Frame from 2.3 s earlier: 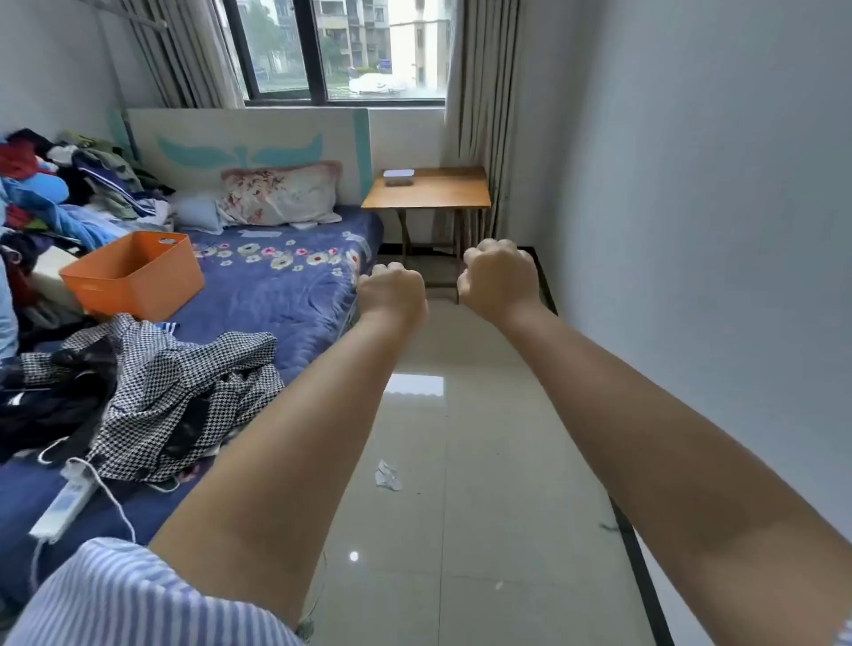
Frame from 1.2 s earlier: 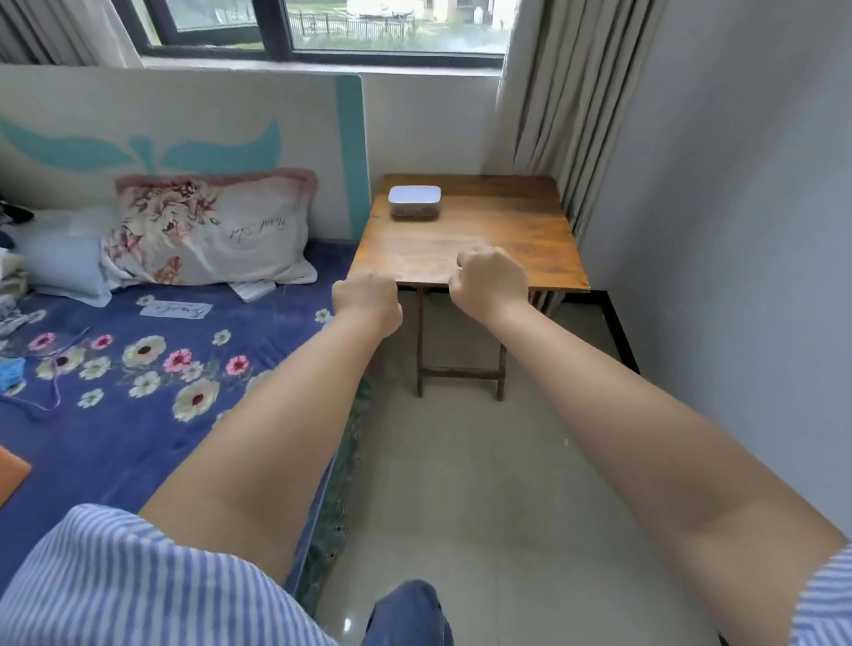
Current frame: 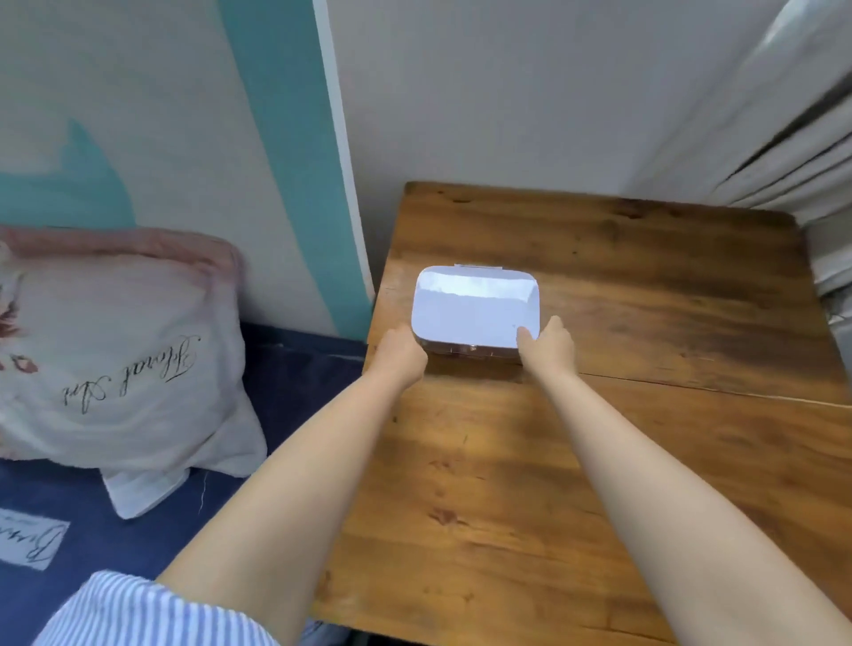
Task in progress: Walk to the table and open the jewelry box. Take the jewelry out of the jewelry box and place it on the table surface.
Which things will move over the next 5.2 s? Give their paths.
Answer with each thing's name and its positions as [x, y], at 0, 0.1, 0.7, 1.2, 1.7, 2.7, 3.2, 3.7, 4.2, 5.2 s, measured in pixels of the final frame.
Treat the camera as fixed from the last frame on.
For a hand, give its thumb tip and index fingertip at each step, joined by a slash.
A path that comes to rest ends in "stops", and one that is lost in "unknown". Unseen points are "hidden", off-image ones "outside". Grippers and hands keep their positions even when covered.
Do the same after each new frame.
clear jewelry box with white lid: [475, 312] [475, 310] [467, 444] [464, 582] [466, 515] stops
gold bangle: hidden hidden hidden hidden [512, 525] [514, 533] [744, 494] [837, 500] [826, 627] [829, 632]
silver necklace with oval pendant: hidden hidden hidden [398, 579] [398, 579] [514, 547] [612, 521] [723, 421] [707, 521] [704, 535]
left hand: [408, 340]/[407, 336] [415, 326]/[418, 321] [398, 475]/[404, 441] [379, 535]/[391, 552] [397, 520]/[399, 512] [391, 546]/[402, 551] [602, 423]/[630, 471] [729, 461]/[722, 449] [725, 622]/[702, 607] [410, 566]/[411, 567]
right hand: [525, 327]/[544, 329] [521, 327]/[536, 327] [510, 501]/[528, 482] [528, 573]/[536, 561] [522, 482]/[516, 459] [556, 630]/[543, 612] [779, 532]/[759, 517] outside/[842, 515] outside [509, 584]/[506, 595]

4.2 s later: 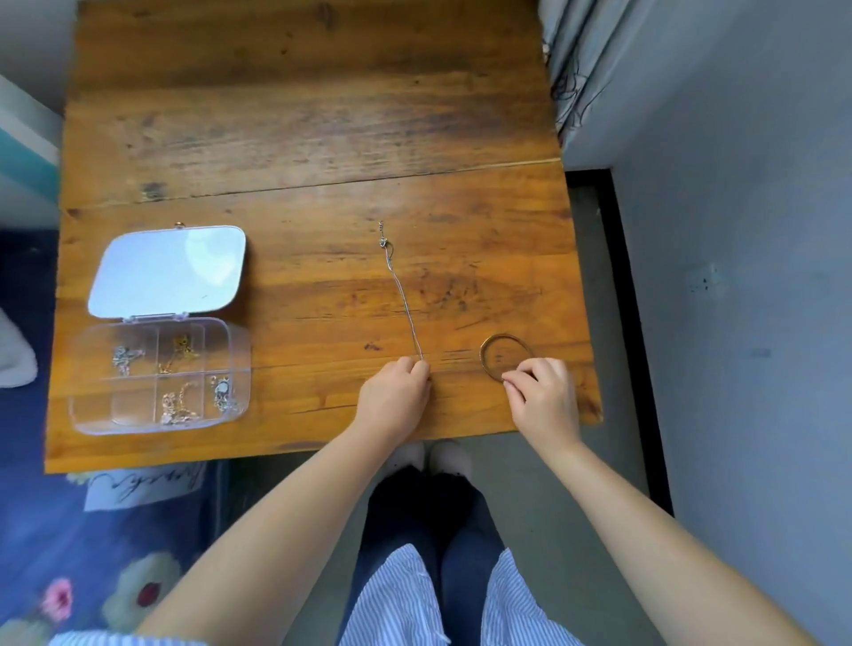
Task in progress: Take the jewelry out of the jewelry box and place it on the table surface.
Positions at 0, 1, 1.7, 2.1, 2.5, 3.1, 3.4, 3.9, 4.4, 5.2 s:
rose gold necklace with flower pendant: [177, 406] [177, 406] [177, 406] [177, 406] [197, 312] [248, 75] [427, 54] [446, 192] [448, 219] [448, 231]
silver necklace with white heart pendant: [222, 393] [222, 393] [222, 393] [222, 393] [185, 395] [352, 55] [497, 50] [496, 204] [502, 236] [494, 238]
left hand: [423, 376]/[413, 371] [108, 402]/[125, 405] [150, 399]/[164, 405] [142, 396]/[161, 405] [142, 387]/[122, 395] outside [414, 43]/[414, 62] [433, 275]/[451, 255] [454, 333]/[460, 305] [117, 362]/[124, 354]
right hand: [513, 397]/[510, 391] [198, 391]/[204, 401] [217, 390]/[217, 386] [226, 381]/[221, 386] [186, 367]/[190, 367] outside [523, 14]/[514, 23] [519, 297]/[512, 283] [526, 335]/[519, 317] [243, 318]/[230, 306]

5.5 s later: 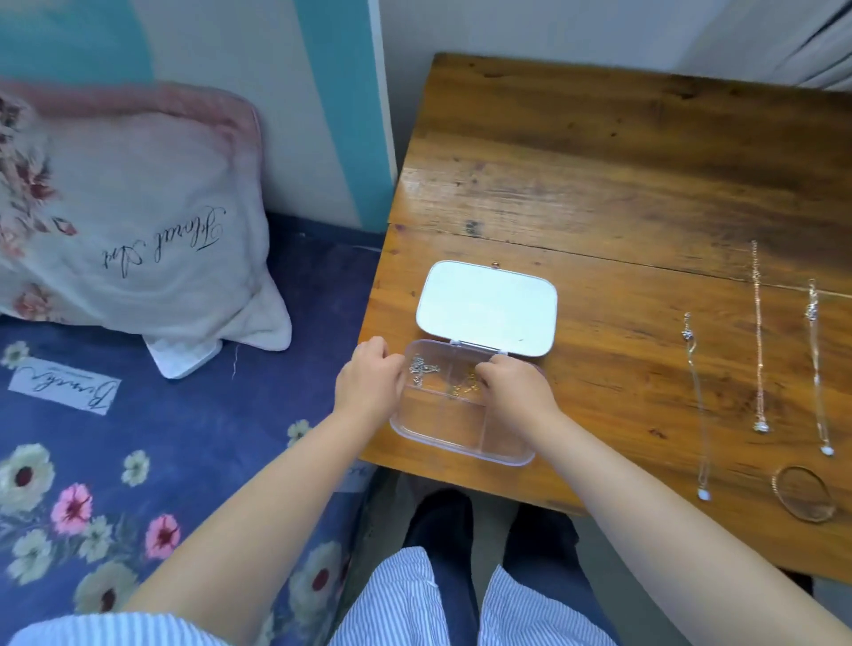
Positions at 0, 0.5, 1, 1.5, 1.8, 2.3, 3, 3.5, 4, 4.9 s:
silver necklace with small metal charm: [422, 370] [422, 370] [422, 370] [422, 370] [428, 370] [637, 304] [800, 126] [739, 192] [734, 200] [734, 200]
gold necklace with red pendant: [465, 388] [465, 388] [469, 386] [475, 385] [478, 384] [730, 310] [849, 144] [795, 195] [799, 196] [797, 204]
left hand: [399, 362]/[396, 361] [409, 348]/[407, 347] [413, 355]/[416, 349] [409, 352]/[410, 354] [399, 386]/[404, 374] [635, 258]/[657, 269] [781, 133]/[784, 140] [732, 264]/[730, 266] [718, 282]/[720, 284] [432, 354]/[442, 347]
right hand: [493, 378]/[485, 387] [491, 381]/[478, 375] [453, 380]/[452, 380] [471, 383]/[463, 387] [490, 380]/[481, 386] [800, 265]/[769, 256] outside [826, 269]/[816, 263] [836, 277]/[825, 260] [588, 357]/[576, 346]

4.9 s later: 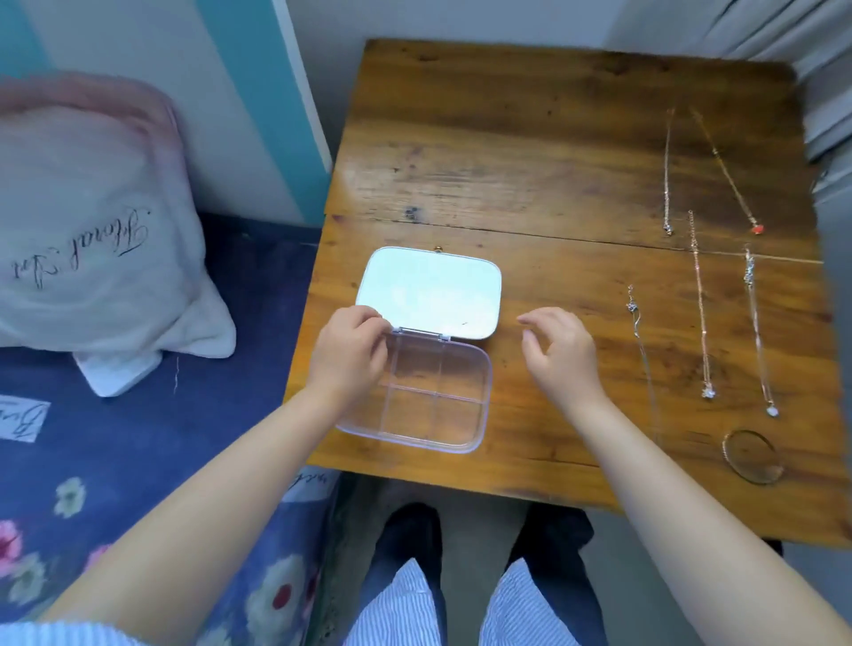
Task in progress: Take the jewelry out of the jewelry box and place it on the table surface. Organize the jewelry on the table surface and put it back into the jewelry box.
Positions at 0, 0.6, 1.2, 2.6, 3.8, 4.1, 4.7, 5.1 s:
clear jewelry box with white lid: [422, 362] [454, 312] [474, 290] stops
gold bangle: [752, 457] [752, 457] [752, 457] [750, 470] [512, 310] [486, 299] [478, 300] [472, 301]
silver necklace with oval pendant: [646, 366] [646, 366] [646, 366] [665, 377] [414, 281] [414, 261] [427, 285] [428, 300]
left hand: [371, 344]/[381, 335] [382, 310]/[380, 301] [486, 396]/[500, 373] [624, 461]/[617, 477] [386, 224]/[382, 219] [392, 205]/[385, 195] [423, 272]/[434, 278] [406, 297]/[407, 298]
right hand: [530, 333]/[518, 323] [532, 325]/[525, 346] [639, 391]/[630, 377] [786, 456]/[772, 439] [541, 315]/[529, 306] [510, 298]/[498, 295] [501, 296]/[498, 291] [490, 291]/[494, 295]

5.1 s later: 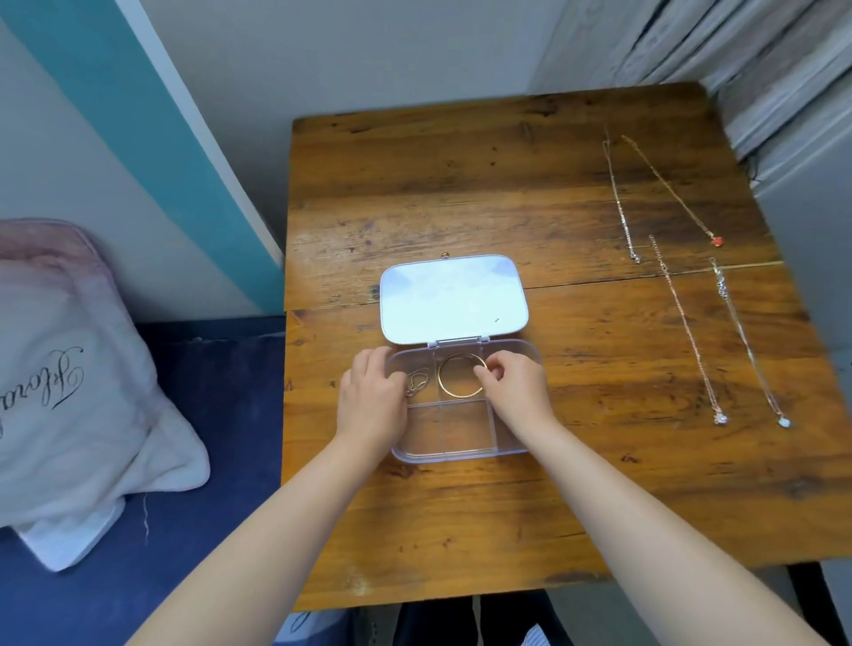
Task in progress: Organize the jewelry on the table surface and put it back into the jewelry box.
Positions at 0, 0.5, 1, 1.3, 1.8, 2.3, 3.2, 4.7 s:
rose gold necklace with flower pendant: [688, 332] [688, 332] [684, 314] [686, 310] [694, 306] [700, 312] [690, 382] [512, 379]
silver necklace with small metal charm: [619, 200] [619, 200] [619, 200] [619, 200] [625, 202] [608, 263] [579, 432] [424, 441]
left hand: [392, 389]/[392, 387] [525, 418]/[533, 400] [627, 323]/[614, 310] [644, 264]/[613, 257] [600, 278]/[594, 268] [598, 324]/[587, 323] [603, 422]/[563, 402] [405, 422]/[423, 422]
right hand: [479, 362]/[483, 363] [705, 396]/[702, 371] [731, 380]/[722, 386] [738, 298]/[728, 295] [741, 293]/[745, 285] [745, 329]/[753, 325] [713, 339]/[766, 349] [539, 365]/[521, 367]

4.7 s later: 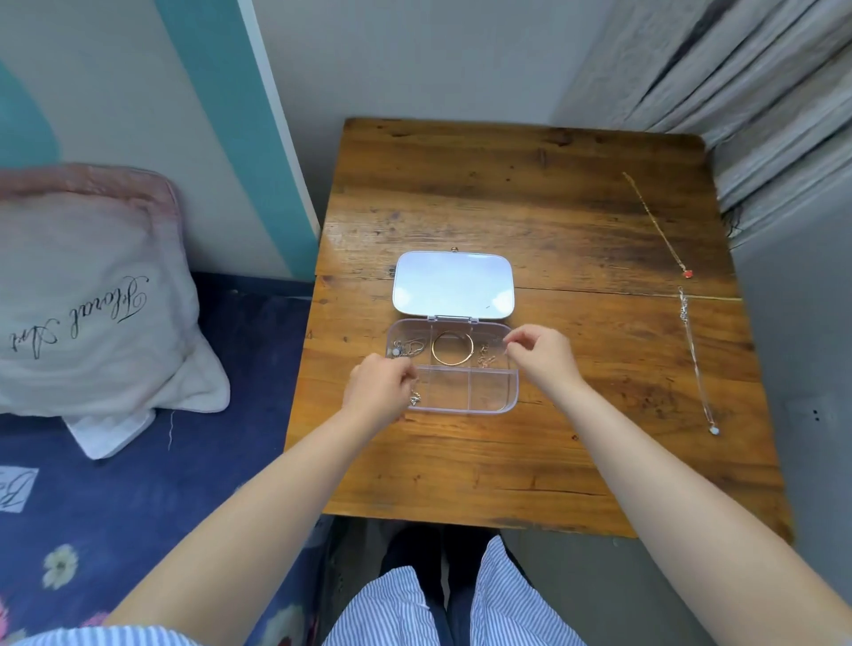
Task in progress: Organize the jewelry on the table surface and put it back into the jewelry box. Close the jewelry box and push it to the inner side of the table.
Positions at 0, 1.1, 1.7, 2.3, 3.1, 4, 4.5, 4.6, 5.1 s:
clear jewelry box with white lid: [453, 340] [453, 340] [453, 340] [453, 340] [453, 340] [452, 345] [450, 324] [452, 320] [450, 347]
gold necklace with red pendant: [658, 225] [658, 225] [660, 231] [809, 292] [483, 385] [447, 376] [447, 376] [447, 376] hidden
left hand: [400, 372]/[414, 376] [596, 331]/[585, 317] [612, 349]/[578, 320] [743, 312]/[731, 308] [458, 380]/[464, 382] [385, 376]/[385, 353] [380, 354]/[383, 339] [377, 351]/[395, 352] [393, 360]/[380, 350]
right hand: [513, 344]/[499, 344] [732, 300]/[729, 295] [693, 273]/[685, 269] [821, 273]/[843, 278] [501, 382]/[490, 380] [515, 375]/[511, 362] [514, 286]/[505, 268] [517, 282]/[511, 266] [501, 370]/[513, 347]

